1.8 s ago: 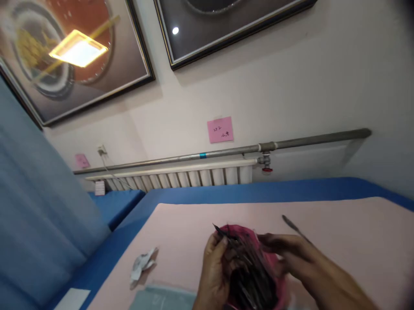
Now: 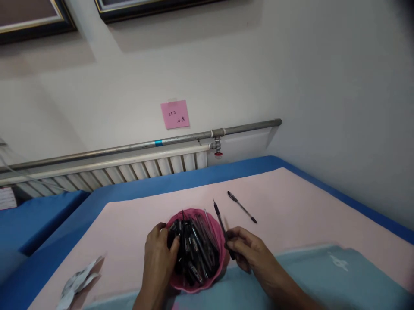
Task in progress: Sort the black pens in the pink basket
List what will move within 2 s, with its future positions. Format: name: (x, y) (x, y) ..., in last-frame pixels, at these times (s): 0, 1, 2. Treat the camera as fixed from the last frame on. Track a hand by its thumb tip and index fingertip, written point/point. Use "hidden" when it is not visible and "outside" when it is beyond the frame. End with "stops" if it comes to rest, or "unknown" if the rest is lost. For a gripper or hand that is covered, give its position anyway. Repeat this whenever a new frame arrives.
left hand: (173, 234)/(172, 229) (170, 230)/(174, 233) (159, 231)/(166, 226)

